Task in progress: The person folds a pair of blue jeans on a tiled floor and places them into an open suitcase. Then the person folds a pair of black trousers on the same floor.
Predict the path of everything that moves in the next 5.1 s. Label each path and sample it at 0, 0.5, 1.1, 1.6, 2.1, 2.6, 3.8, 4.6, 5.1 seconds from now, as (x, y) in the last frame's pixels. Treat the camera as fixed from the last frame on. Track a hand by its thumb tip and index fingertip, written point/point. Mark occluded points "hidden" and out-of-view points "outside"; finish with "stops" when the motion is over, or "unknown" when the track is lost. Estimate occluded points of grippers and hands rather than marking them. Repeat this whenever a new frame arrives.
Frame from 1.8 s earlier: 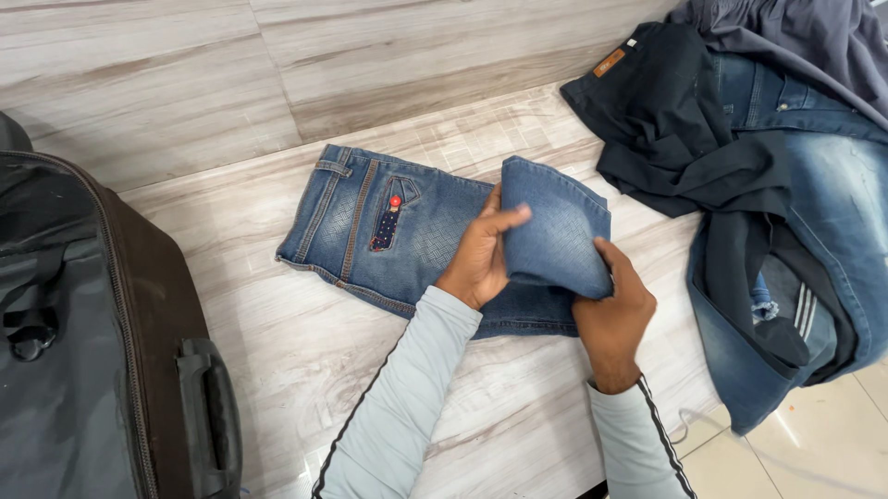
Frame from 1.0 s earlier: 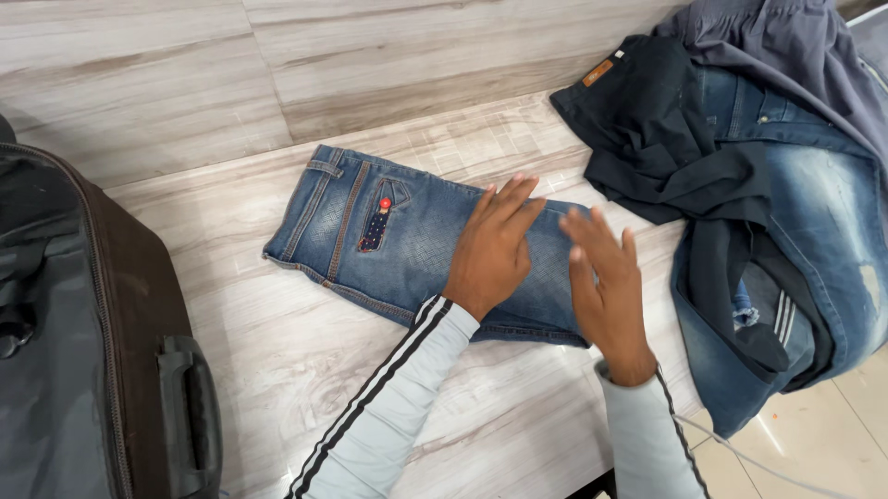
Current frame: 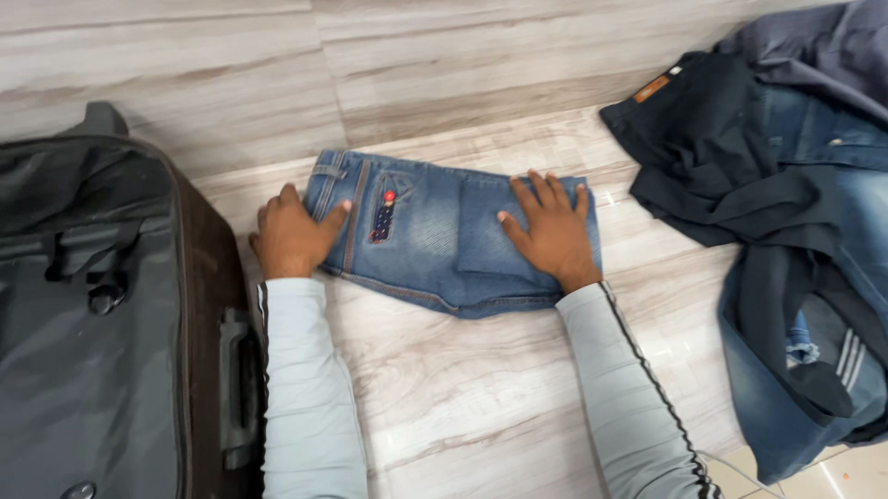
small blue jeans with red pocket decoration: (447, 236) (451, 235) (464, 229) (518, 234) (542, 237) (550, 228) (539, 235) (503, 206) (73, 355)
left hand: (349, 211)/(296, 194) (352, 229)/(317, 186) (400, 191)/(360, 118) (513, 178)/(472, 114) (547, 237)/(556, 195) (528, 224)/(523, 180) (550, 218)/(531, 173) (491, 175)/(445, 115) outside
right hand: (502, 217)/(515, 179) (503, 221)/(516, 183) (504, 220)/(517, 182) (586, 182)/(576, 161) (630, 186)/(613, 185) (594, 201)/(612, 177) (558, 219)/(593, 180) (558, 217)/(561, 177) (240, 266)/(245, 169)

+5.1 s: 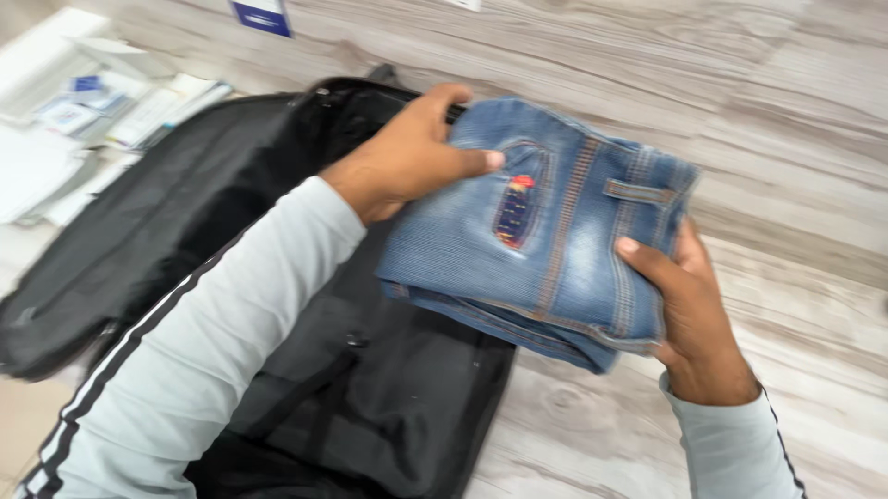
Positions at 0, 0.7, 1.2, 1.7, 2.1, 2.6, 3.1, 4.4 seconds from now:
small blue jeans with red pocket decoration: (541, 236) (372, 184) (380, 200) (375, 207) (368, 206) (361, 203) (362, 220) (362, 220)
left hand: (498, 168)/(474, 101) (334, 150)/(313, 109) (335, 165)/(338, 136) (346, 190)/(359, 153) (374, 189)/(356, 143) (378, 191)/(356, 144) (413, 146)/(411, 126) (693, 303)/(702, 302)
right hand: (616, 245)/(632, 193) (406, 183)/(431, 156) (422, 207)/(455, 157) (430, 195)/(434, 171) (429, 242)/(398, 198) (414, 192)/(414, 178) (580, 245)/(578, 238) outside

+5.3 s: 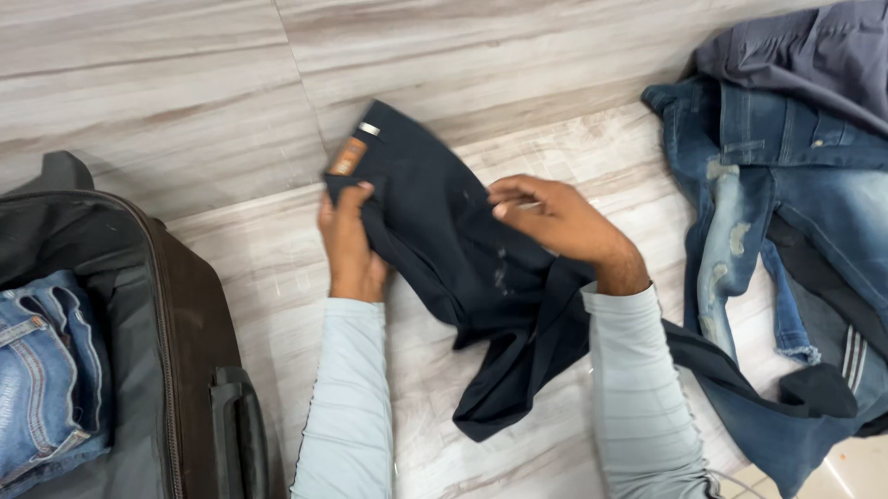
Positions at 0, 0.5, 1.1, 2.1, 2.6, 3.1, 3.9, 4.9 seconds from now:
black trousers: (479, 270) (438, 269) (453, 277) (468, 273) (472, 278) (466, 272) (461, 268) (454, 254)
large faded ripped blue jeans: (805, 222) (805, 222) (805, 222) (834, 227) (859, 236) (867, 237) (817, 228) (817, 228)
left hand: (366, 186)/(353, 158) (253, 214)/(241, 195) (385, 231)/(367, 195) (390, 239)/(367, 202) (384, 230)/(367, 195) (382, 226)/(365, 193) (377, 224)/(361, 197) (492, 267)/(493, 217)
right hand: (503, 217)/(496, 195) (738, 206)/(737, 193) (646, 321)/(658, 275) (793, 321)/(778, 312) (821, 372)/(858, 361) (840, 357)/(847, 299) (525, 245)/(552, 177) (704, 161)/(688, 180)

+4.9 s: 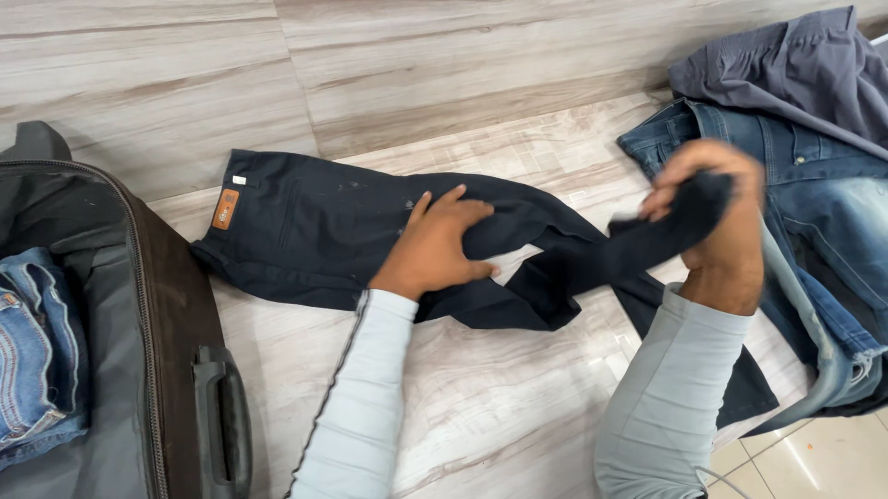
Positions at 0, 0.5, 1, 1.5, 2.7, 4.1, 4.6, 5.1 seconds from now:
black trousers: (444, 243) (442, 252) (423, 243) (422, 234) (404, 211) (398, 212) (423, 229) (407, 227)
left hand: (478, 259)/(480, 210) (415, 178)/(425, 157) (408, 184)/(427, 170) (526, 253)/(525, 228) (316, 196)/(321, 166) (248, 177)/(242, 168) (436, 222)/(449, 195) (322, 214)/(289, 175)
right hand: (684, 158)/(669, 176) (519, 255)/(519, 168) (615, 171)/(613, 143) (539, 254)/(538, 160) (608, 205)/(608, 178) (659, 185)/(656, 175) (615, 201)/(631, 149) (668, 205)/(674, 174)

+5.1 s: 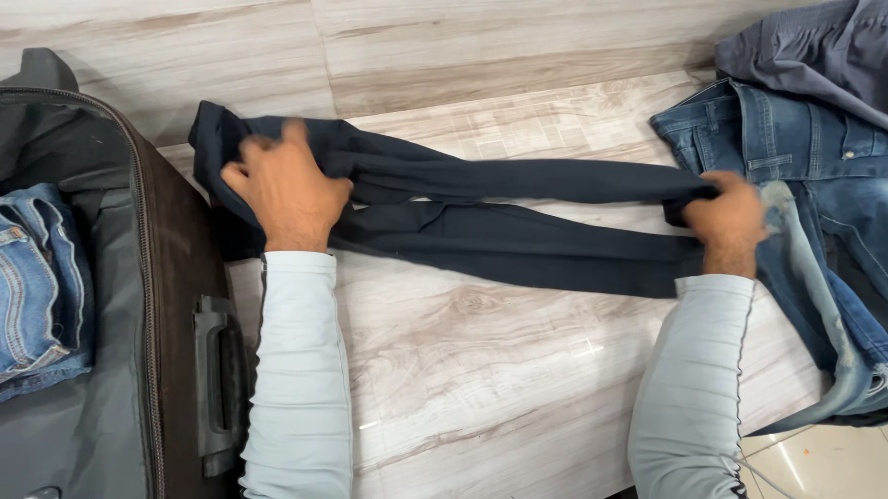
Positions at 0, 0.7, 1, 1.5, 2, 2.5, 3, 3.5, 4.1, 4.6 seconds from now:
black trousers: (423, 201) (397, 196) (397, 233) (392, 202) (408, 208) (409, 197) (400, 150) (432, 202) (438, 191) (424, 177)
left hand: (337, 181)/(305, 136) (287, 143)/(281, 89) (288, 173)/(278, 121) (213, 111)/(213, 83) (406, 168)/(402, 127) (356, 141)/(296, 64) (245, 129)/(233, 66) (343, 145)/(341, 116) (339, 127)/(329, 99) (353, 224)/(327, 131)
right hand: (700, 199)/(711, 166) (451, 285)/(457, 280) (569, 168)/(571, 145) (671, 148)/(672, 130) (683, 139)/(673, 132) (689, 175)/(707, 134) (769, 151)/(780, 136) (725, 188)/(710, 158) (668, 154)/(690, 136) (469, 252)/(466, 210)

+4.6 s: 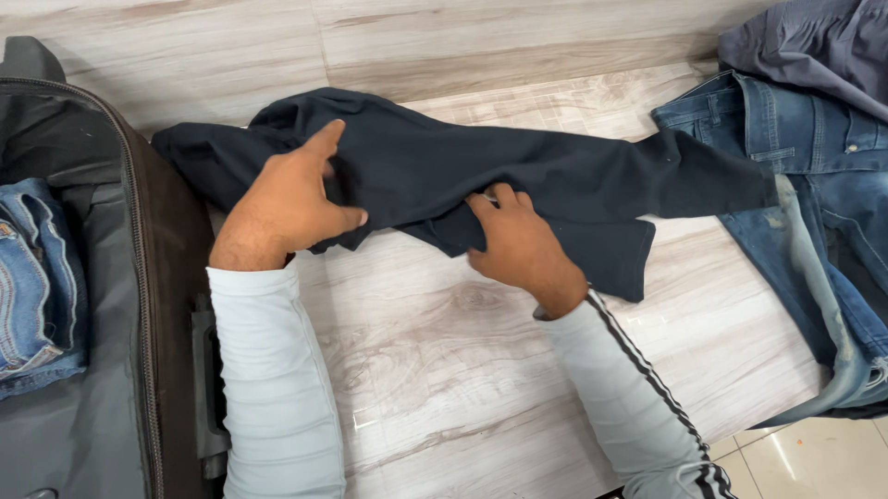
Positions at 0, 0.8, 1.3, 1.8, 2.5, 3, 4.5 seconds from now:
black trousers: (430, 173) (443, 261) (439, 253) (432, 239) (430, 246) (426, 232) (474, 208)
left hand: (359, 221)/(333, 126) (389, 156)/(400, 139) (348, 194)/(334, 178) (252, 106)/(228, 51) (297, 141)/(281, 120) (352, 139)/(355, 123) (405, 207)/(374, 145)
right hand: (475, 249)/(471, 207) (680, 165)/(636, 142) (572, 192)/(570, 156) (612, 183)/(609, 155) (725, 178)/(761, 174) (803, 116)/(822, 101) (784, 316)/(772, 309)

